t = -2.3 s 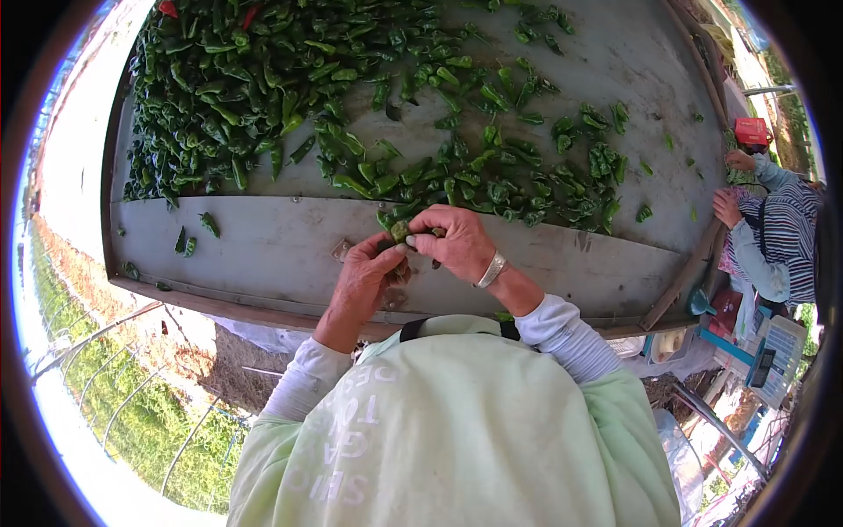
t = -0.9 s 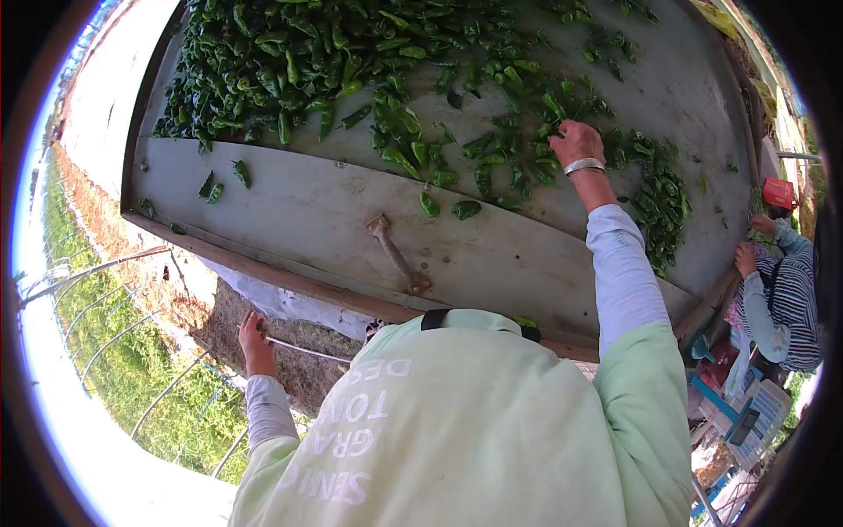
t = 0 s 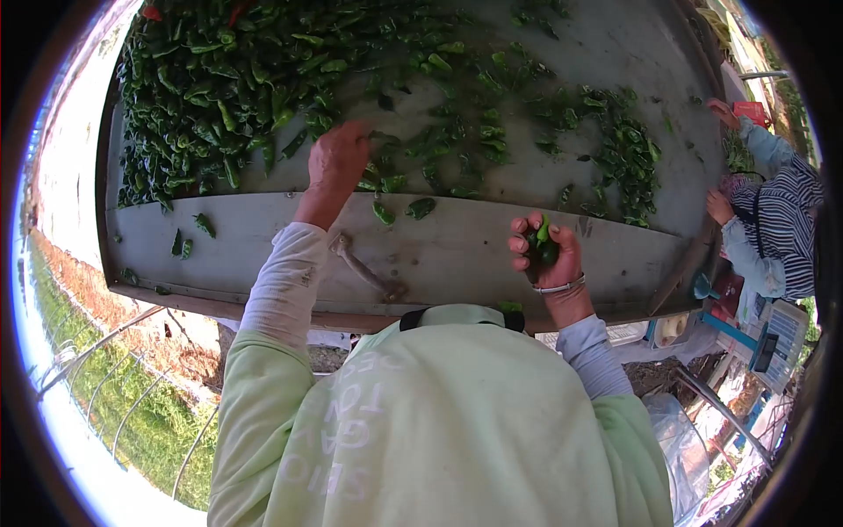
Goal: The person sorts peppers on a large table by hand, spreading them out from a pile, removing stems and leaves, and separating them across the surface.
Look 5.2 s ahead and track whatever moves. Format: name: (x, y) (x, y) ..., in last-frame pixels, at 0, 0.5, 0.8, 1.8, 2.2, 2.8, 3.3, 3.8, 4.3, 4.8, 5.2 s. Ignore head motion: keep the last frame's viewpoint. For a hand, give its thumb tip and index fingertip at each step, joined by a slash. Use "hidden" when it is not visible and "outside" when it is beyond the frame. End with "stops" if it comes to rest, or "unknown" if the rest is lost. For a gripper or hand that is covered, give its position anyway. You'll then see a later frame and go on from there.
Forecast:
handful of green peppers: (540, 246) (620, 369) hidden hidden hidden hidden hidden hidden hidden hidden hidden
leafy pepper sprig: hidden hidden (377, 154) (438, 267) (220, 340) hidden hidden hidden hidden hidden hidden
left hand: (359, 141)/(357, 134) (367, 138)/(362, 133) (375, 143)/(374, 148) (432, 254)/(436, 255) (203, 324)/(202, 310) (285, 222)/(275, 206) (386, 98)/(404, 83) (333, 138)/(330, 133) (210, 225)/(189, 204) (472, 130)/(476, 88) (435, 34)/(444, 19)
right hand: (557, 225)/(538, 224) (633, 363)/(627, 355) (640, 328)/(643, 321) (454, 284)/(448, 289) (508, 160)/(516, 134) (486, 196)/(471, 179) (590, 194)/(596, 173) (551, 165)/(565, 139) (563, 130)/(580, 115) (563, 132)/(582, 112) (564, 131)/(581, 128)

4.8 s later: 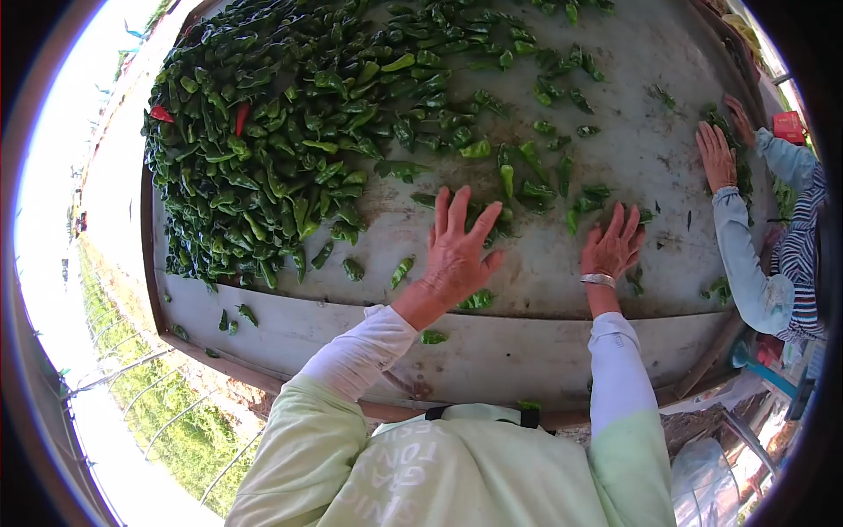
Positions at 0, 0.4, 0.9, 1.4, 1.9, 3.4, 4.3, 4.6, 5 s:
large green pepper: hidden hidden (484, 185) (199, 349) hidden hidden hidden hidden hidden
small red pepper: hidden hidden hidden hidden hidden (390, 65) (418, 95) hidden hidden
left hand: (494, 252)/(496, 207) (452, 133)/(460, 112) (478, 202)/(486, 179) (193, 368)/(205, 350) (464, 281)/(433, 215) (527, 217)/(530, 169) (417, 100)/(415, 90) (411, 134)/(417, 127) (437, 162)/(443, 150)

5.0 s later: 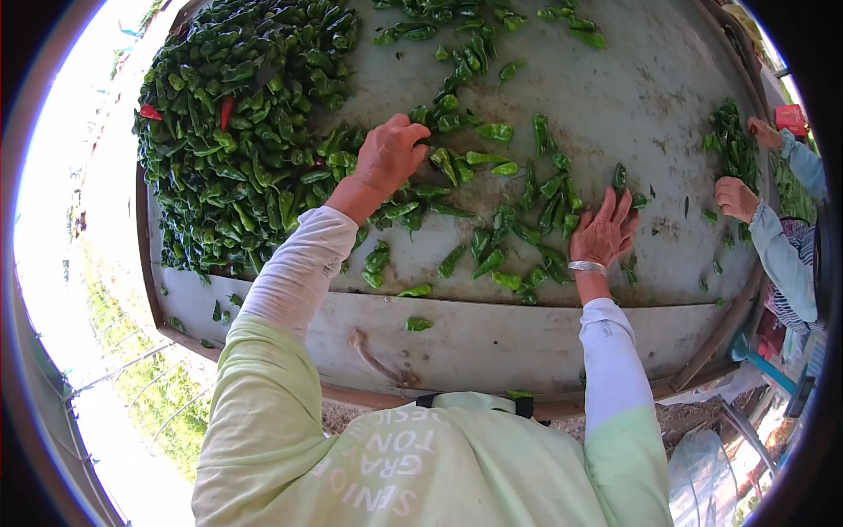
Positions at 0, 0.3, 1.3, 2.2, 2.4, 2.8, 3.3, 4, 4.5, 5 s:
small red pepper: hidden hidden hidden hidden hidden (366, 358) (481, 398) (625, 424) (632, 423) hidden
green pepper: hidden hidden hidden (550, 215) (585, 234) (590, 260) (478, 362) (608, 423) (623, 423) hidden
dark pepper sprig: hidden hidden hidden hidden hidden hidden hidden (512, 187) (487, 271) (500, 380)
left hand: (417, 146)/(424, 134) (414, 166)/(416, 156) (298, 361)/(301, 354) (330, 382)/(331, 361) (346, 363)/(348, 346) (362, 341)/(368, 330) (463, 345)/(467, 333) (510, 177)/(506, 173) (476, 266)/(478, 261) (481, 389)/(485, 382)
right hand: (590, 214)/(611, 188) (590, 213)/(610, 188) (616, 229)/(622, 209) (534, 225)/(543, 205) (576, 241)/(585, 221) (592, 265)/(597, 237) (493, 331)/(469, 329) (632, 410)/(630, 399) (647, 429)/(643, 430) (506, 384)/(493, 361)

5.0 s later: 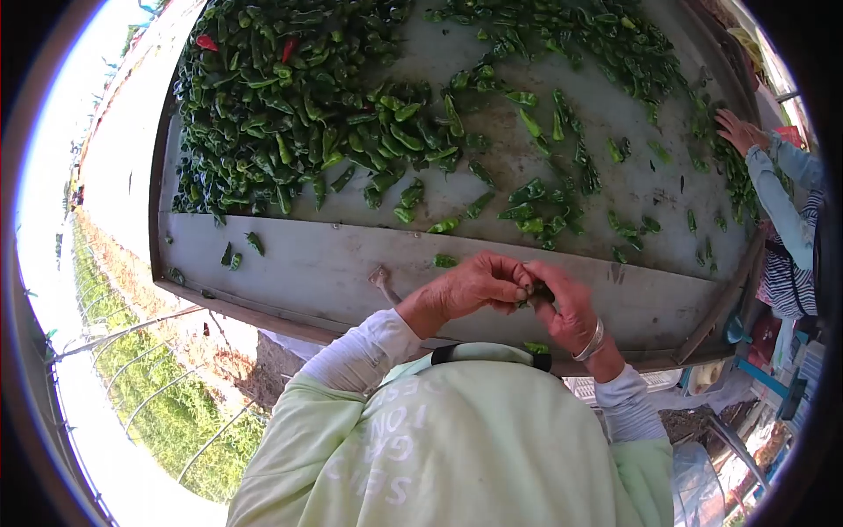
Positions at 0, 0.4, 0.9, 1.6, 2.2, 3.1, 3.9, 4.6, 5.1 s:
left hand: (522, 296)/(524, 292) (299, 377)/(302, 363) (336, 267)/(333, 244) (461, 238)/(454, 187) (475, 234)/(473, 197) (490, 237)/(497, 243) (229, 343)/(235, 335) (266, 291)/(261, 284) (266, 303)/(263, 300)
right hand: (540, 303)/(531, 271) (528, 148)/(519, 129) (511, 137)/(511, 125) (554, 236)/(544, 233) (532, 163)/(536, 156) (517, 263)/(503, 224) (599, 190)/(603, 179) (644, 205)/(638, 184) (446, 161)/(447, 159)

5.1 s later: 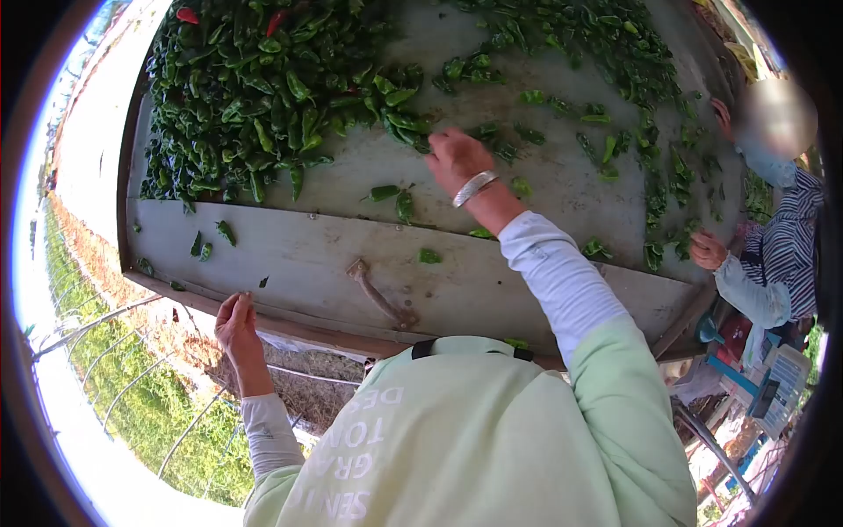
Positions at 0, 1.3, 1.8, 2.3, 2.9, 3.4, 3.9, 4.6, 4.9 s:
red and green pepper: (350, 91) (350, 91) (350, 91) (372, 92) (525, 260) (529, 277) (525, 262) (517, 237) (520, 287)
light green pepper with long stem: hidden hidden hidden hidden (490, 138) (490, 138) (490, 138) (508, 208) (514, 265)
left hand: (240, 300)/(236, 297) (257, 382)/(245, 380) (283, 197)/(282, 186) (372, 101)/(366, 85) (515, 235)/(517, 216) (440, 139)/(436, 131) (376, 212)/(381, 207) (385, 233)/(381, 215) (408, 204)/(400, 184)
right hand: (435, 152)/(436, 150) (558, 259)/(559, 247) (559, 216)/(559, 197) (553, 211)/(555, 196) (524, 224)/(515, 219) (531, 240)/(519, 240) (475, 188)/(471, 162) (522, 195)/(502, 193) (525, 249)/(515, 249)

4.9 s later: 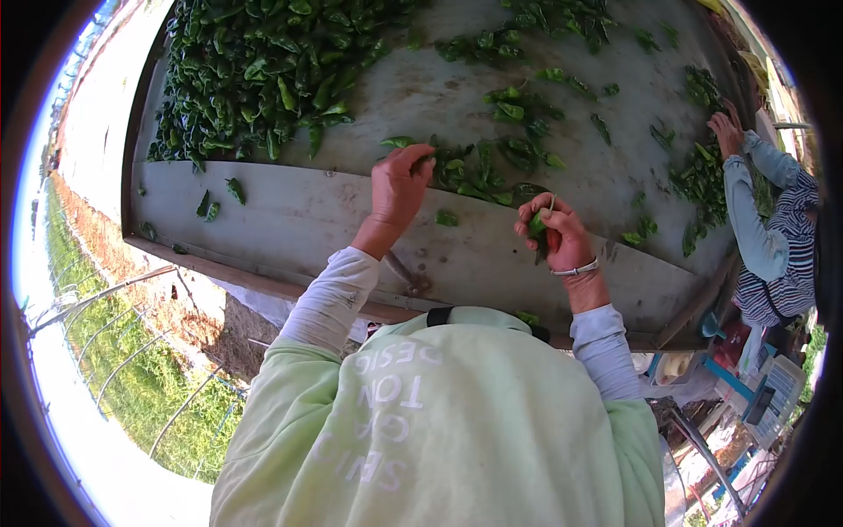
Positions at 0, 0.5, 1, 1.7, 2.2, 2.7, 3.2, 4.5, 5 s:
red and green pepper: (541, 248) hidden hidden hidden hidden hidden (608, 378) hidden hidden
light green pepper with long stem: (537, 223) (473, 228) (458, 311) (476, 252) (520, 327) (587, 353) (614, 363) hidden hidden
left hand: (430, 164)/(423, 144) (463, 205)/(471, 197) (472, 284)/(474, 277) (457, 226)/(461, 218) (484, 331)/(489, 330) (499, 344)/(499, 344) (476, 302)/(478, 301) (429, 228)/(419, 167) (493, 230)/(513, 200)
right hand: (548, 209)/(537, 210) (489, 244)/(496, 215) (486, 336)/(483, 311) (482, 266)/(482, 242) (506, 333)/(511, 320) (525, 354)/(525, 351) (627, 378)/(632, 376) (581, 256)/(591, 237) (531, 277)/(528, 259)

